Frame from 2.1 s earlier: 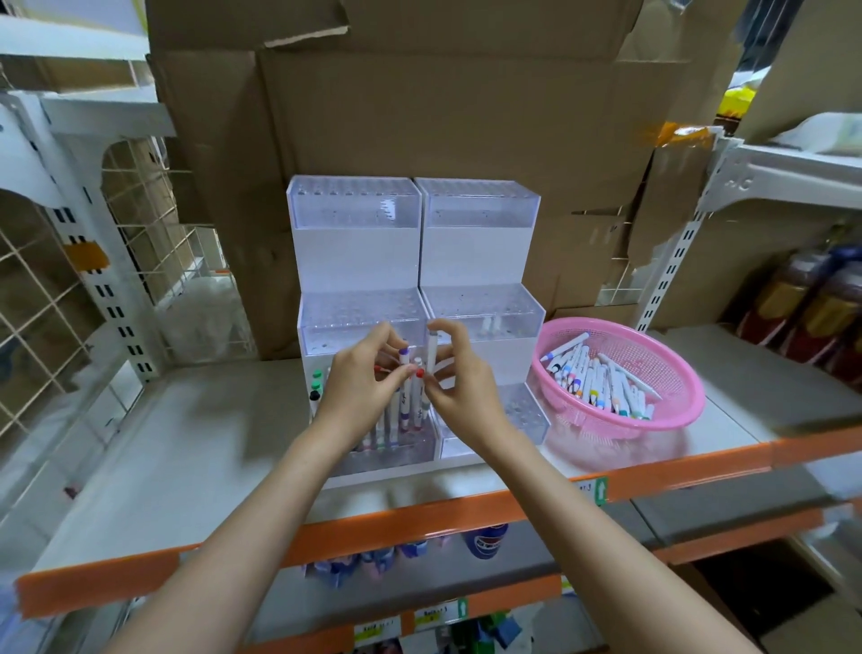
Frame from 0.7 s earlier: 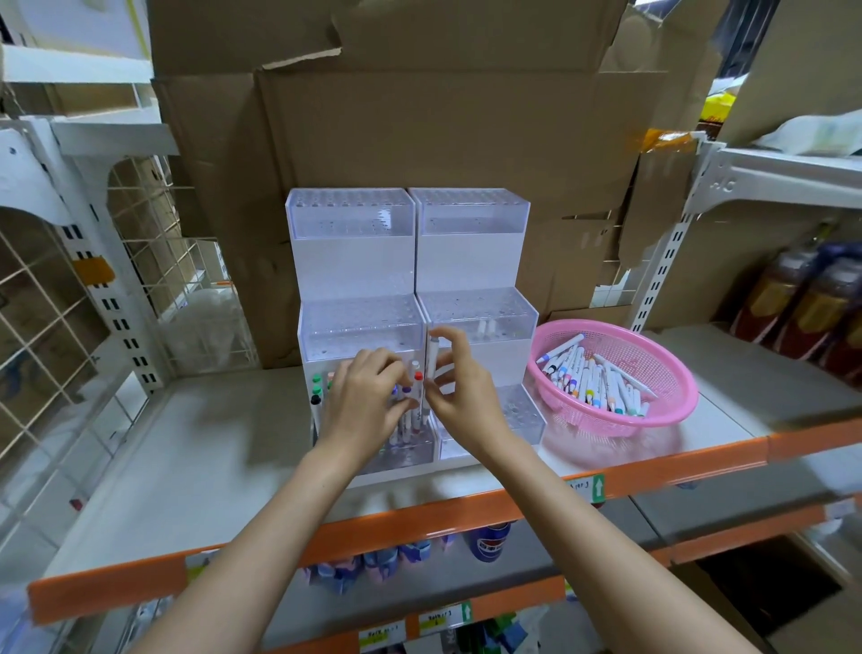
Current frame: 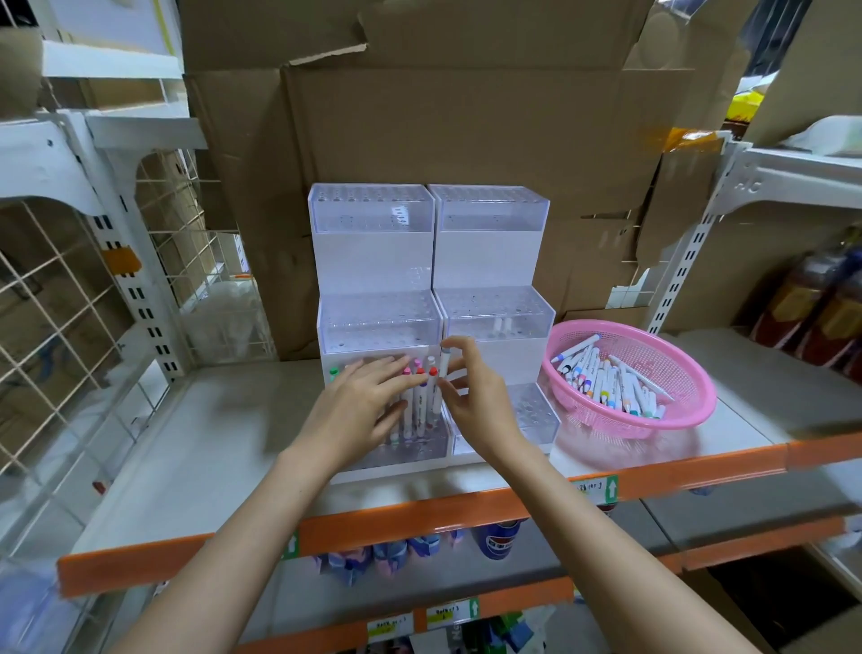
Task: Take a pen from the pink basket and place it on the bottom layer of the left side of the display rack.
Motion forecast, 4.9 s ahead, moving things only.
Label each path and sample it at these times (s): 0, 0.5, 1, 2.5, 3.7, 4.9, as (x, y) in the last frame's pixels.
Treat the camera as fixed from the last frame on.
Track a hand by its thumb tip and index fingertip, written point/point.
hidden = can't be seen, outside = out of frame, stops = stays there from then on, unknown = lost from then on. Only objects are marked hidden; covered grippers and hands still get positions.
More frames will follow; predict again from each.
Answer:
white marker with pale gray cap: (440, 380) (437, 386) (434, 406) (446, 402) stops
left hand: (399, 407)/(421, 375) (400, 404)/(420, 376) (408, 419)/(420, 375) (620, 381)/(612, 372) (615, 382)/(610, 378) (579, 315)/(571, 283)
right hand: (439, 377)/(441, 346) (434, 380)/(439, 359) (436, 389)/(439, 380) (665, 402)/(650, 392) (632, 386)/(636, 380) (592, 332)/(598, 283)

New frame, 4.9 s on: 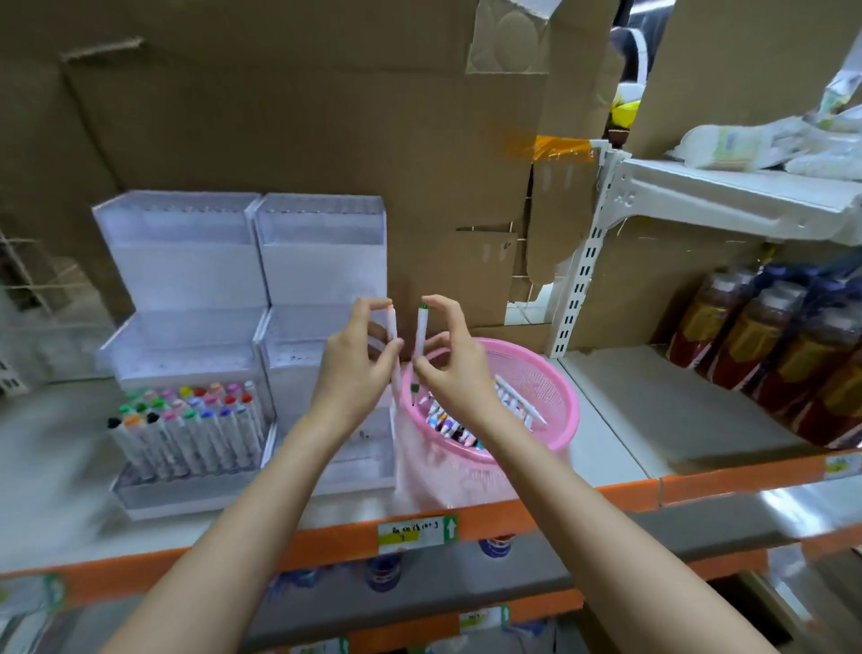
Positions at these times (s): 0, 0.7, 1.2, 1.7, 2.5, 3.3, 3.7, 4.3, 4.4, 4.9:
white marker with pale pink cap: (393, 345) (106, 383) (89, 425) (102, 444) (108, 468) stops
white marker with dark green cap: (419, 347) (181, 368) (135, 408) (129, 416) (127, 425) (122, 435) (120, 447) (133, 465) stops
left hand: (399, 339)/(389, 303) (112, 383)/(85, 344) (88, 416)/(64, 384) (106, 430)/(79, 414) (104, 444)/(83, 439) (92, 464)/(111, 418) (83, 460)/(109, 425) (82, 462)/(109, 424) (81, 462)/(110, 422) (74, 454)/(101, 413)
right hand: (417, 357)/(423, 303) (171, 381)/(170, 327) (118, 405)/(120, 368) (118, 413)/(114, 378) (116, 421)/(109, 384) (103, 423)/(111, 397) (104, 428)/(111, 404) (122, 435)/(125, 427) (121, 434)/(127, 425) (115, 442)/(124, 426)

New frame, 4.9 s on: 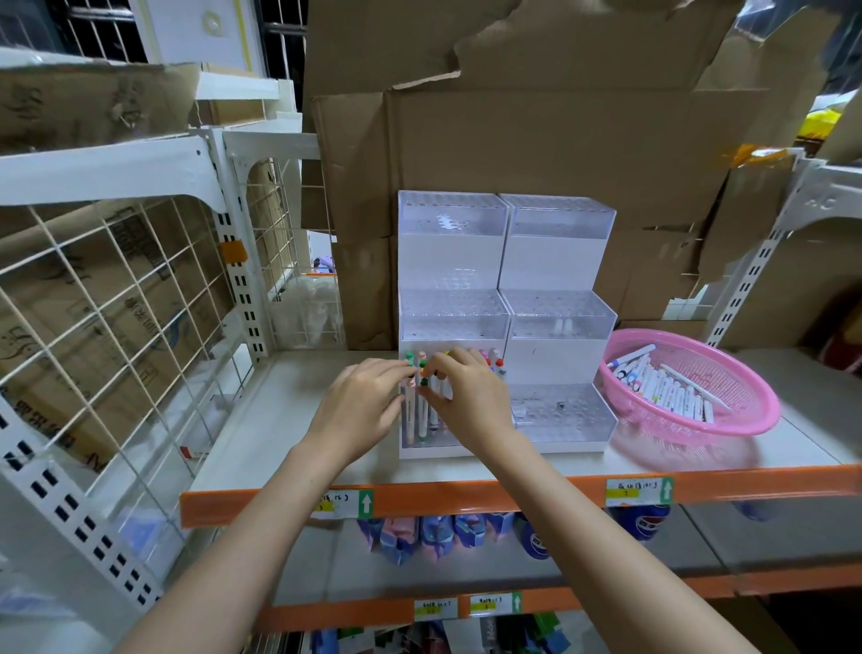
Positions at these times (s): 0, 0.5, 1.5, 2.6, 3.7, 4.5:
white marker with purple cap: hidden hidden hidden (667, 360) (540, 315) (437, 369)
white marker with mint green cap: hidden hidden hidden (689, 376) (545, 325) (461, 358)
left hand: (396, 394)/(413, 364) (413, 389)/(424, 358) (686, 386)/(657, 382) (666, 372)/(665, 344) (533, 317)/(541, 283) (446, 351)/(443, 333)
right hand: (420, 388)/(430, 375) (428, 385)/(438, 362) (704, 403)/(699, 403) (693, 391)/(685, 356) (536, 329)/(541, 290) (454, 353)/(458, 325)

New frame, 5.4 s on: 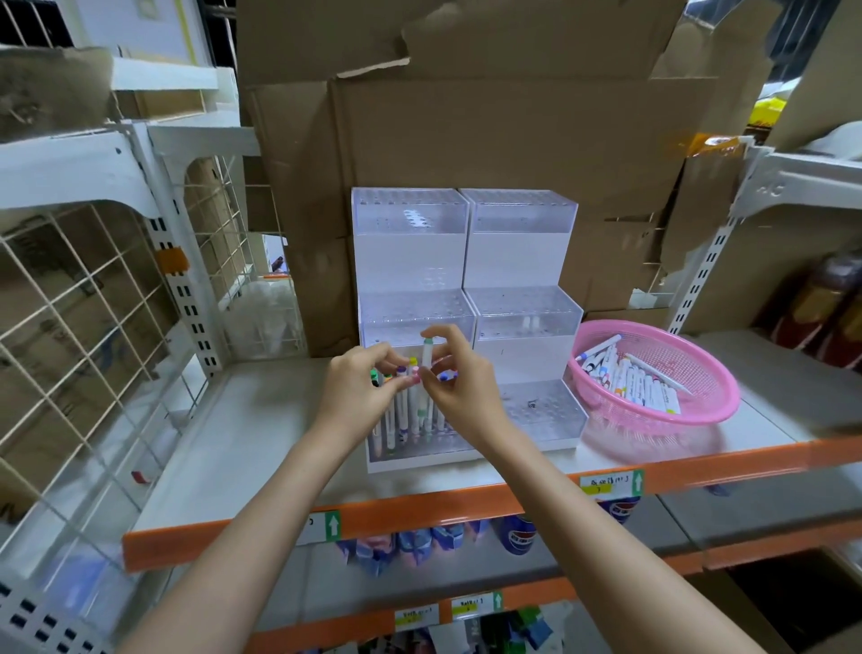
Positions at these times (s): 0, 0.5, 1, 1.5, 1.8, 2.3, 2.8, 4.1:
white marker with purple cap: (401, 402) (404, 412) stops
white marker with mint green cap: (426, 372) (426, 373) (423, 380) (420, 400) (416, 414) (416, 416) (415, 418) hidden
left hand: (415, 379)/(405, 369) (409, 412)/(406, 393) (404, 405)/(401, 393) (393, 403)/(402, 374) (398, 396)/(402, 377) (403, 407)/(403, 373) (404, 405)/(406, 368) (634, 377)/(618, 376)
right hand: (420, 367)/(423, 338) (423, 370)/(424, 340) (420, 372)/(423, 345) (417, 379)/(420, 364) (414, 392)/(423, 378) (418, 386)/(428, 389) (418, 388)/(423, 368) (654, 392)/(652, 383)

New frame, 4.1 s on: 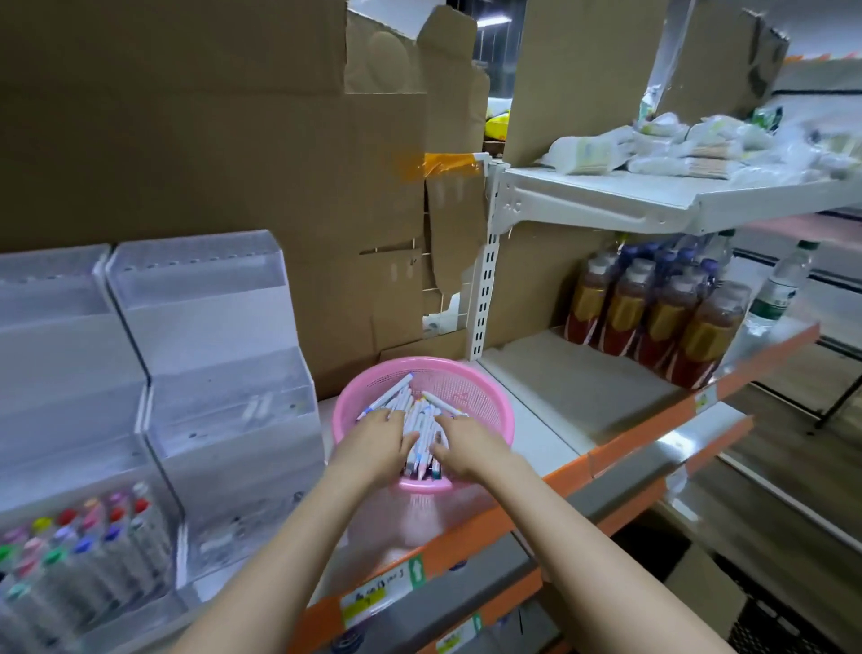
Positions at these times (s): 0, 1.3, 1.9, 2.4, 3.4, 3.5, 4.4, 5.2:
white marker with black cap: hidden hidden (390, 405) (372, 396) (9, 548) (8, 561) (35, 584) (61, 605)
white marker with teal cap: hidden hidden (432, 415) (402, 399) (85, 521) (80, 534) (85, 546) (92, 550)
left hand: (412, 431)/(402, 429) (409, 431)/(396, 436) (398, 402)/(396, 374) (378, 383)/(376, 355) (8, 526)/outside (12, 538)/outside (41, 551)/outside (68, 587)/(30, 581)
right hand: (434, 443)/(439, 428) (436, 434)/(441, 413) (432, 418)/(427, 394) (397, 391)/(395, 359) (54, 521)/(67, 472) (47, 529)/(62, 482) (50, 537)/(71, 495) (63, 540)/(83, 494)

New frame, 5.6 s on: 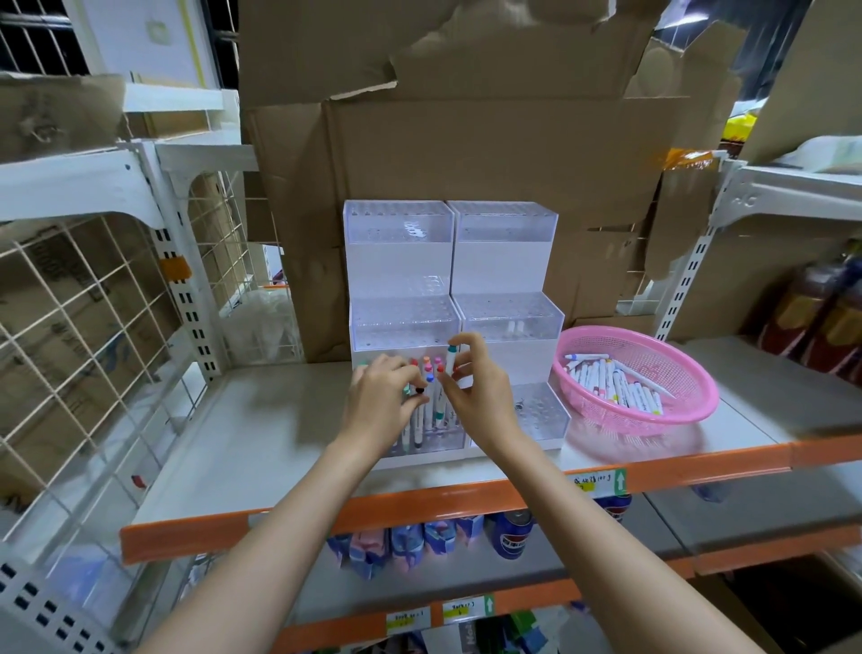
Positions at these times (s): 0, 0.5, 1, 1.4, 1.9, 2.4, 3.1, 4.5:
white marker with teal cap: (447, 379) (440, 383) (431, 405) (431, 413) (432, 414) (432, 414) (432, 414) hidden
left hand: (425, 398)/(420, 390) (403, 394)/(418, 369) (412, 400)/(421, 364) (414, 394)/(422, 364) (415, 394)/(422, 366) (498, 387)/(500, 352) (621, 379)/(615, 356) (606, 369)/(607, 371)
right hand: (440, 371)/(450, 345) (433, 374)/(440, 351) (430, 385)/(431, 376) (428, 390)/(438, 382) (423, 400)/(439, 378) (504, 392)/(512, 350) (650, 391)/(646, 364) (632, 389)/(632, 367)

